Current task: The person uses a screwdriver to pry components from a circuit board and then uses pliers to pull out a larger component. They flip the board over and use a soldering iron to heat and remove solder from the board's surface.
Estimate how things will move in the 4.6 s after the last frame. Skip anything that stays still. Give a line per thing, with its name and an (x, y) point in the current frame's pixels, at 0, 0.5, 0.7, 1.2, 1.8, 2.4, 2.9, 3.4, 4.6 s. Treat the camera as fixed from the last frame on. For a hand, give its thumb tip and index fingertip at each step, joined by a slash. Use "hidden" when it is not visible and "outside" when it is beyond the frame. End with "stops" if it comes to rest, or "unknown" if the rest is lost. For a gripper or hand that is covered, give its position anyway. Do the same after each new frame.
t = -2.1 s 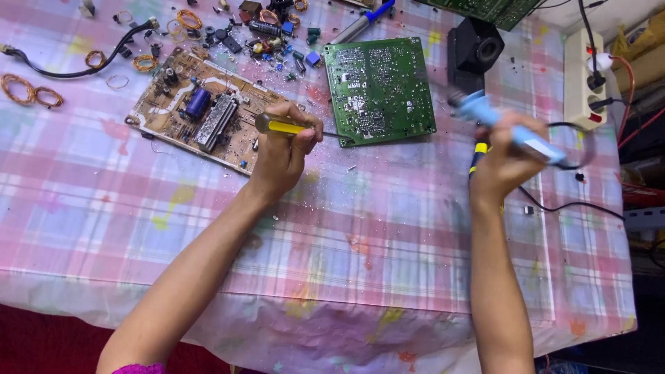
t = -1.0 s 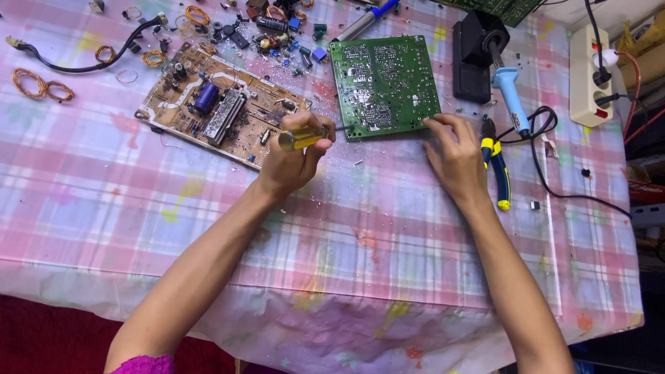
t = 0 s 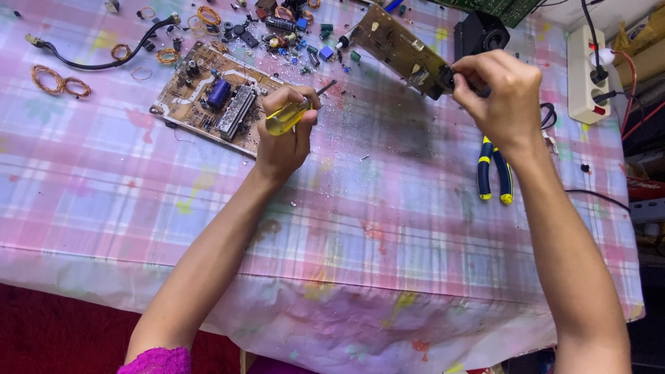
yellow-handled screwdriver: (301, 106) (304, 109) (305, 110) (311, 113) (377, 170) (458, 150) (444, 142) (428, 133) (416, 130)
square circuit board, green on one side and tan on the other: (402, 52) (416, 84) (412, 88) (380, 111) (377, 121) (376, 121) (375, 122) (375, 123) (368, 119)
left hand: (310, 114)/(300, 102) (316, 115)/(305, 105) (318, 113)/(306, 103) (327, 120)/(314, 106) (379, 178)/(389, 184) (368, 173)/(373, 173) (359, 175)/(369, 175) (364, 177)/(372, 178) (365, 175)/(374, 178)
right hand: (460, 77)/(456, 69) (479, 75)/(475, 71) (474, 83)/(471, 80) (441, 124)/(437, 114) (393, 171)/(372, 167) (456, 156)/(448, 141) (445, 143)/(432, 137) (434, 134)/(426, 134) (421, 133)/(412, 130)

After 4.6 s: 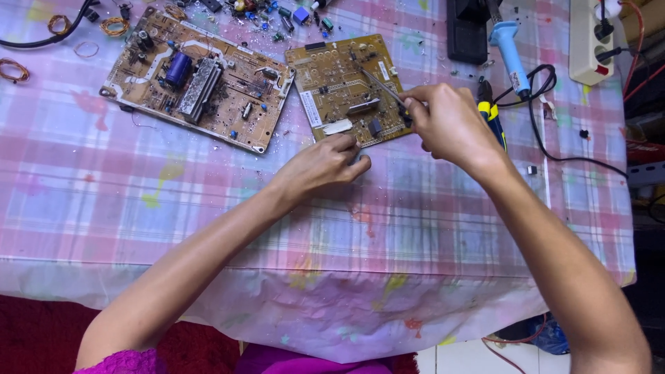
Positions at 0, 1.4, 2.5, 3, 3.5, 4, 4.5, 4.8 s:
yellow-handled screwdriver: (403, 104) (405, 116) (432, 137) stops
square circuit board, green on one side and tan on the other: (350, 92) (353, 111) (356, 121) (357, 131) stops
blue and yellow pliers: (489, 116) (489, 116) (494, 125) (507, 134) (387, 13) (325, 61) (341, 80) (367, 113)
left hand: (351, 155)/(360, 158) (356, 186)/(361, 189) (346, 186)/(349, 187) (353, 181)/(356, 179) (265, 52)/(314, 50) (309, 90)/(295, 38) (313, 82)/(315, 91) (337, 116)/(325, 126)
right hand: (408, 107)/(399, 104) (434, 136)/(408, 123) (467, 154)/(496, 145) (523, 168)/(502, 170) (426, 94)/(420, 74) (379, 111)/(379, 102) (401, 129)/(370, 86) (363, 142)/(351, 89)

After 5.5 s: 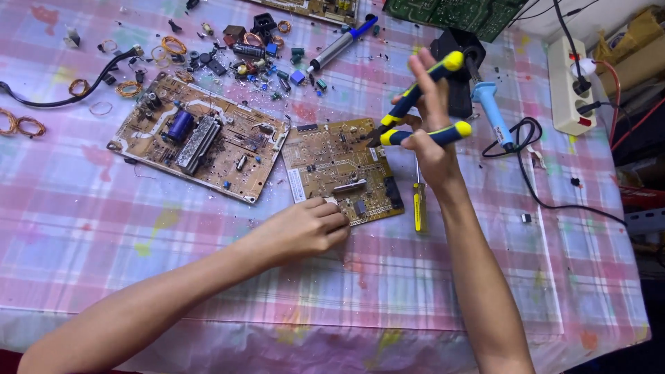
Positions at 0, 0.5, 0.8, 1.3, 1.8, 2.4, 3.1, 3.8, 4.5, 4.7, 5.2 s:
blue and yellow pliers: (405, 121) (378, 118) (373, 118) (369, 127) (386, 130) (383, 128) (373, 124) (383, 125) (400, 126) (401, 122) (389, 126)
right hand: (408, 146)/(412, 60) (383, 135)/(365, 65) (378, 131)/(354, 70) (370, 132)/(343, 91) (388, 141)/(390, 80) (386, 137)/(393, 68) (377, 132)/(362, 66) (385, 122)/(373, 85) (411, 113)/(412, 78) (408, 113)/(411, 76) (390, 128)/(390, 67)

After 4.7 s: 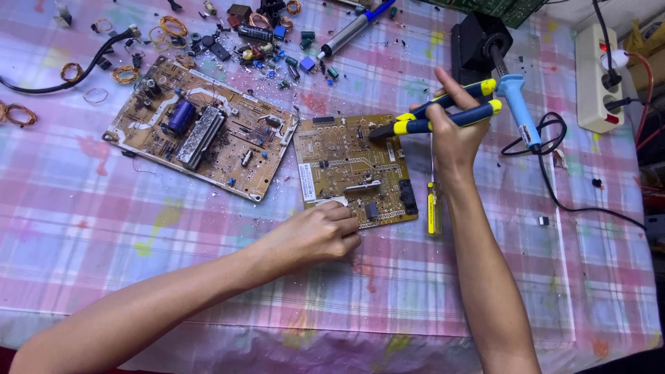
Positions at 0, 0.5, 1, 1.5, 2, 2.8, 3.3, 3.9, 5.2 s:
blue and yellow pliers: (421, 118) (411, 125) (401, 128) (403, 118) (414, 120) (413, 132) (414, 130) (421, 143) (420, 138)
right hand: (429, 108)/(436, 67) (412, 126)/(416, 59) (408, 139)/(397, 62) (405, 101)/(387, 77) (428, 100)/(432, 63) (412, 134)/(456, 59) (415, 129)/(476, 53) (415, 142)/(421, 104) (413, 137)/(435, 92)

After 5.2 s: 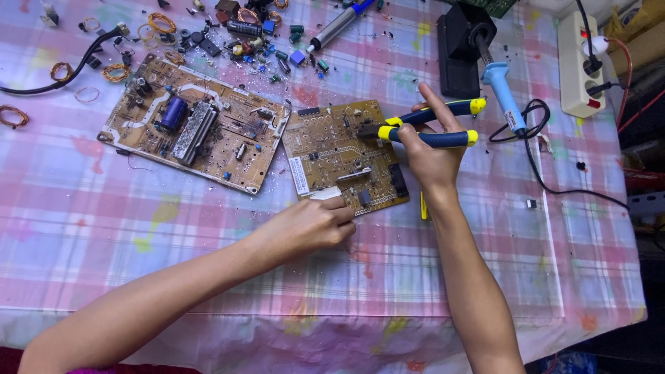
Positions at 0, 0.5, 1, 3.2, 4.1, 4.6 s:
square circuit board, green on one side and tan on the other: (344, 159) (344, 162) (345, 164) (332, 128) (349, 130) (349, 130)
blue and yellow pliers: (409, 128) (415, 123) (406, 133) (451, 135) stops
left hand: (338, 228)/(345, 225) (341, 225)/(347, 226) (337, 220)/(337, 219) (338, 74)/(342, 59) (298, 184)/(302, 116) (297, 179)/(300, 112)
right hand: (403, 127)/(422, 82) (411, 122)/(441, 73) (394, 137)/(408, 87) (439, 128)/(445, 92) (437, 129)/(439, 95) (439, 132)/(438, 96)

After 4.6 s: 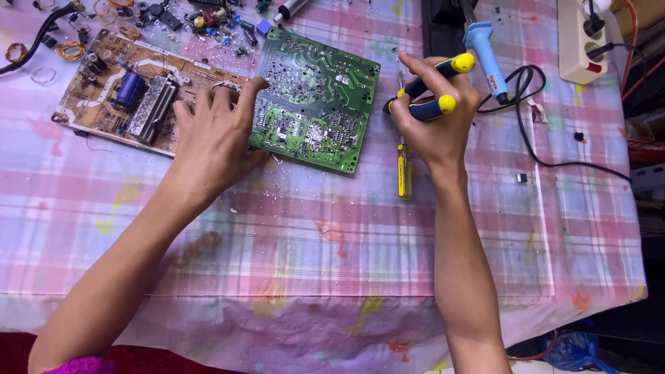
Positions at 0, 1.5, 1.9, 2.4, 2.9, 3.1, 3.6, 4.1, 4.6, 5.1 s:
light blue soldering iron: (482, 44) (482, 44) (482, 44) (482, 44) (486, 45) (495, 42) (511, 83) (529, 91) (514, 94) (477, 105)
yellow-handled screwdriver: (402, 148) (402, 148) (402, 148) (402, 148) (402, 148) (402, 148) (402, 148) (402, 144) (328, 38) (215, 79)
square circuit board, green on one side and tan on the other: (314, 101) (328, 96) stops
blue and yellow pliers: (418, 100) (342, 130) (313, 139) (161, 49) (208, 53) stops
left hand: (264, 156)/(260, 83) (352, 201)/(330, 122) (331, 172)/(339, 161) (214, 82)/(218, 66) (217, 95)/(232, 91) (200, 98)/(220, 96) (330, 165)/(339, 168) (418, 179)/(421, 181) (321, 39)/outside (185, 58)/(145, 22)
right hand: (408, 97)/(402, 56) (307, 139)/(329, 91) (273, 153)/(282, 115) (413, 100)/(423, 93) (473, 56)/(502, 56) (487, 45)/(506, 40) (523, 86)/(530, 79) (546, 92)/(549, 87) (529, 95)/(528, 91) (499, 96)/(489, 103)

